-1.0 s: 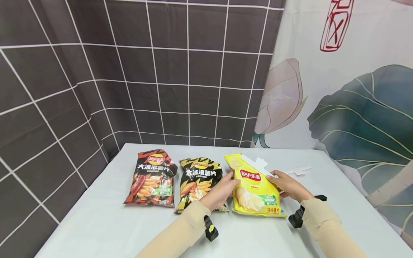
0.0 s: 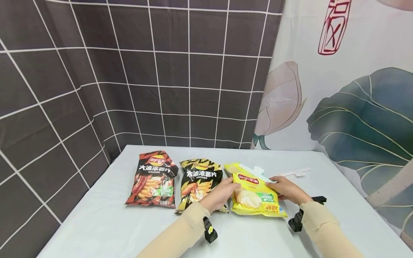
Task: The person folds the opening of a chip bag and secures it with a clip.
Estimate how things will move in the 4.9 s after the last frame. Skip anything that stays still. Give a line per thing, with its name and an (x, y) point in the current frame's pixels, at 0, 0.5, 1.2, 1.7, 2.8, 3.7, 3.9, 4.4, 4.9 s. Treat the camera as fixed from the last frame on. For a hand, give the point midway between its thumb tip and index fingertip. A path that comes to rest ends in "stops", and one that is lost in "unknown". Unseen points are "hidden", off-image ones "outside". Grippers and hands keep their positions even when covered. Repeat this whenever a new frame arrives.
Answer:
yellow chip bag with pale clip: (254, 191) (255, 191) (258, 181) stops
left hand: (243, 181) (238, 180) (218, 169) (201, 165) (190, 170) (189, 173) (189, 173) (190, 175) (193, 178)
right hand: (271, 184) (271, 182) (263, 165) (253, 159) (222, 172) (220, 177) (220, 178) (222, 178) (226, 180)

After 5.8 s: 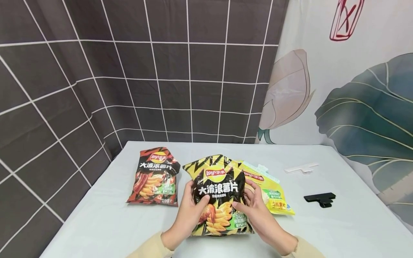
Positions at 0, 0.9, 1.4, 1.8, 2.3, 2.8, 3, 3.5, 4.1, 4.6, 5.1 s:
black and yellow chip bag: (218, 196) (224, 205) (225, 205) (224, 205) (224, 207) stops
left hand: (206, 187) (210, 193) (201, 180) (203, 168) (217, 167) (229, 171) (230, 172) (231, 170) (227, 175) stops
right hand: (242, 192) (249, 203) (252, 192) (254, 185) (254, 186) (253, 185) (254, 186) (254, 185) (253, 189) stops

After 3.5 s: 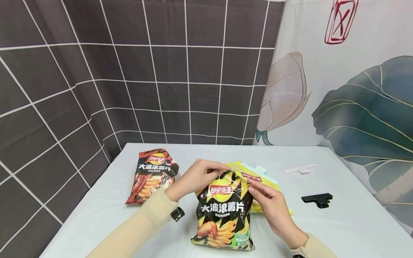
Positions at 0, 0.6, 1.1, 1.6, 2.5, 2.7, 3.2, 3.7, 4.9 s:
left hand: (229, 171) (225, 176) stops
right hand: (252, 185) (251, 189) (250, 191) (250, 192) (255, 196) (265, 197) (292, 203) (310, 205) (318, 208)

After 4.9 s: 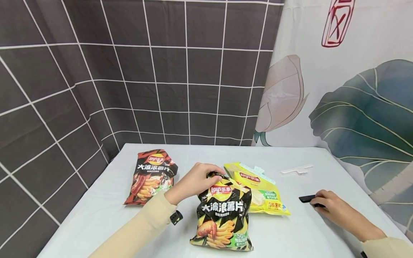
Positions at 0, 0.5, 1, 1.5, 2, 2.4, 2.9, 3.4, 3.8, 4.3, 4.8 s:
black bag clip: (312, 199) (312, 199) (311, 195) (302, 186) (289, 184) (279, 182) (264, 179) (252, 178) (245, 179) (241, 179) (238, 179)
right hand: (316, 207) (320, 208) (317, 197) (306, 187) (292, 182) (280, 178) (265, 173) (254, 171) (246, 171) (244, 170) (241, 170)

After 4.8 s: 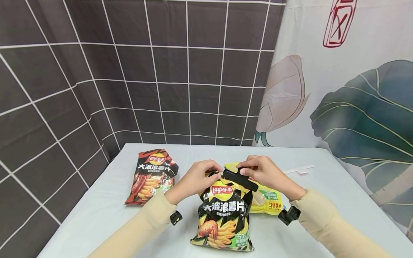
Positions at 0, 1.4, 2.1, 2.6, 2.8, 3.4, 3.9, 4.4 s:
black bag clip: (240, 179) (236, 184) stops
left hand: (224, 175) (225, 176) (224, 178) (222, 174) (220, 174) (209, 172) (202, 174) (207, 187)
right hand: (241, 170) (235, 174) (233, 176) (234, 175) (234, 175) (237, 178) (239, 179) (241, 178)

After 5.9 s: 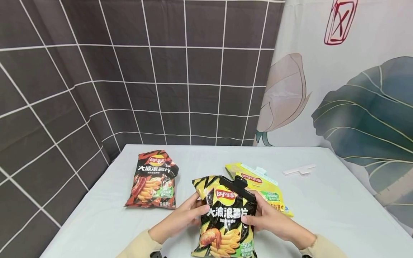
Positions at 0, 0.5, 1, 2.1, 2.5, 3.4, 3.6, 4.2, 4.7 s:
black and yellow chip bag: (225, 216) (219, 212) (210, 204) (203, 179) (204, 179) (206, 182) stops
black bag clip: (238, 188) (233, 183) (223, 174) (214, 154) (216, 155) (217, 160) stops
left hand: (212, 197) (205, 190) (196, 182) (187, 162) (191, 162) (194, 167) stops
right hand: (245, 206) (238, 199) (229, 189) (222, 164) (226, 164) (226, 169) (225, 170) stops

